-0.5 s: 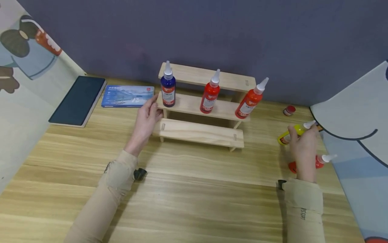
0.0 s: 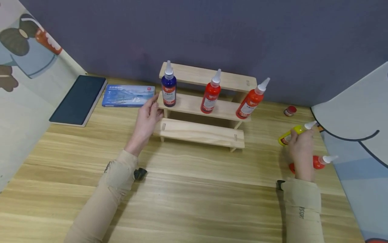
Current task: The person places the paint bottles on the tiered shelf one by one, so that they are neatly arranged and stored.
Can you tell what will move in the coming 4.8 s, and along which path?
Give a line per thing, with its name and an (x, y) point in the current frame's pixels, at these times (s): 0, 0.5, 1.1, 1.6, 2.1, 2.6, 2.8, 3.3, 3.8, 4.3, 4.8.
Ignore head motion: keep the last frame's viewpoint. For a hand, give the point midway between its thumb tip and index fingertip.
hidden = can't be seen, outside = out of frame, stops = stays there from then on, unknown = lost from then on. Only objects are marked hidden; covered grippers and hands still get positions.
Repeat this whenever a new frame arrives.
yellow paint bottle: (294, 134) (292, 132) (290, 127) (286, 125) (271, 126) (256, 128) (253, 129) (244, 131) stops
right hand: (306, 130) (304, 127) (305, 120) (295, 120) (279, 121) (263, 124) (258, 124) (249, 126) (248, 126) (253, 123) (278, 119)

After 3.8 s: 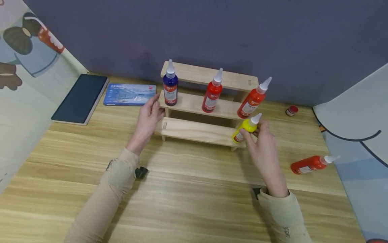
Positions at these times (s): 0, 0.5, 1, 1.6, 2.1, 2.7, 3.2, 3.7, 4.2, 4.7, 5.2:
right hand: (250, 125) (254, 123) (279, 118) (314, 123) (340, 136) (353, 153) (333, 162) (328, 163) (323, 162) (322, 163) (320, 160)

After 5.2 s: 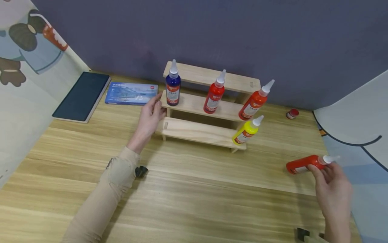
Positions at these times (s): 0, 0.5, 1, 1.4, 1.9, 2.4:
red paint bottle: (308, 164) (299, 162) (277, 157) (263, 152) (241, 141) (223, 133)
right hand: (320, 163) (309, 160) (285, 155) (269, 149) (246, 140) (229, 132)

